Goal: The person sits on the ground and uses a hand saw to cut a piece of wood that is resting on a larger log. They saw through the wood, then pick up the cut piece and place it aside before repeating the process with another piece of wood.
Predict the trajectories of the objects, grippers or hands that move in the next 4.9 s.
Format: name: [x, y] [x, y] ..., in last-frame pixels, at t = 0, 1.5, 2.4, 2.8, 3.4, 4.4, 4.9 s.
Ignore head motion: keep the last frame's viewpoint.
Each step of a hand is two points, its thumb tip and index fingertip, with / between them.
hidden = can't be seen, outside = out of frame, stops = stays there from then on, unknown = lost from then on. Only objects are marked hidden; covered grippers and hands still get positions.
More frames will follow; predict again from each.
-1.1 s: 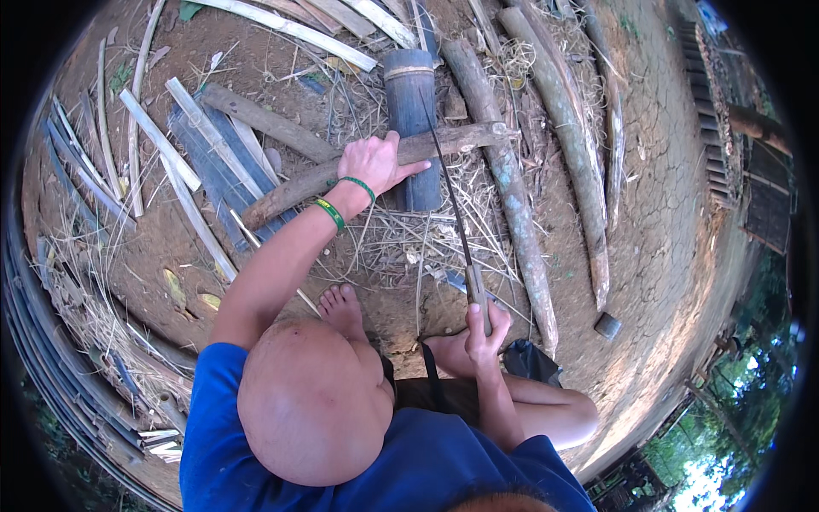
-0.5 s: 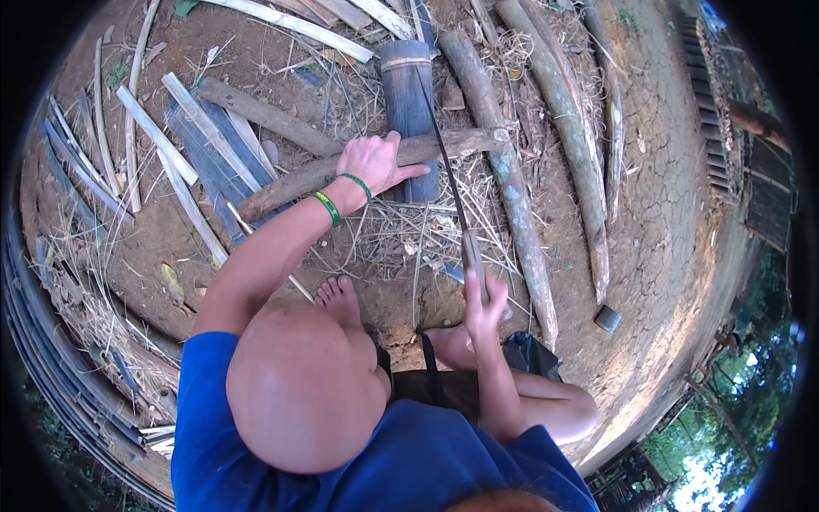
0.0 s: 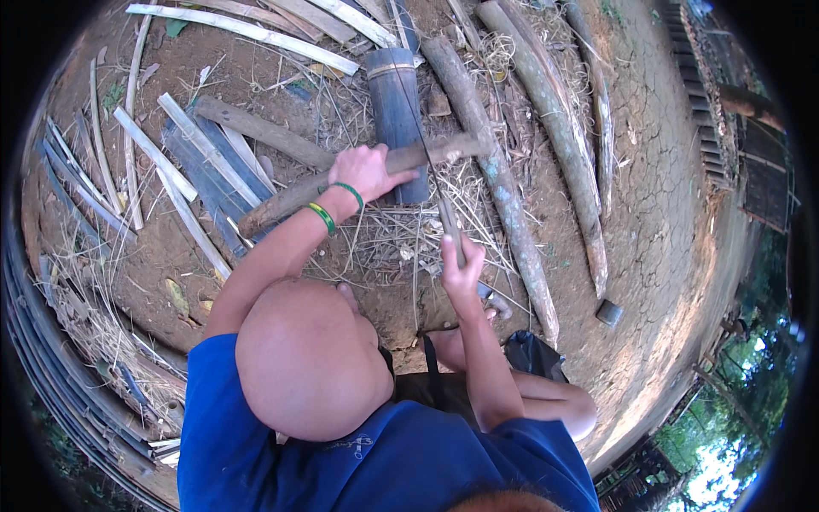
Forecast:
hand saw with wooden handle: [439, 192] [436, 180] [439, 207] [445, 208] [439, 216] [460, 232] [456, 239]
short brown wooden branch: [363, 175] [364, 162] [360, 161] [358, 159] [362, 185] [371, 166] [362, 176]
left hand: [415, 177]/[375, 160] [413, 162]/[379, 148] [407, 159]/[374, 148] [407, 153]/[376, 147] [412, 180]/[381, 169] [415, 165]/[382, 167] [408, 174]/[375, 161]
right hand: [448, 246]/[447, 261] [440, 232]/[442, 248] [449, 258]/[447, 268] [457, 265]/[455, 270] [445, 257]/[444, 268] [468, 281]/[468, 285] [465, 289]/[464, 302]

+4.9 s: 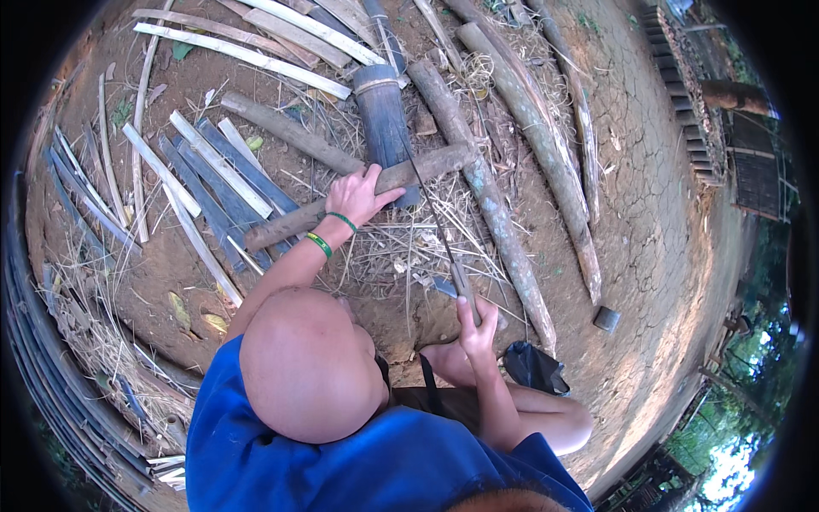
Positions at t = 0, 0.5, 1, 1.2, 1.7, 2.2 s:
hand saw with wooden handle: [448, 250] [440, 218] [437, 230] [442, 240] [462, 230] [469, 195]
short brown wooden branch: [358, 193] [356, 203] [356, 185] [353, 186] [354, 194] [342, 152]
left hand: [401, 190]/[371, 179] [407, 205]/[372, 192] [402, 183]/[370, 171] [403, 184]/[366, 174] [405, 192]/[367, 183] [382, 160]/[356, 149]
right hand: [458, 298]/[459, 311] [450, 263]/[452, 279] [447, 276]/[447, 288] [456, 287]/[456, 304] [465, 273]/[461, 284] [403, 224]/[435, 218]

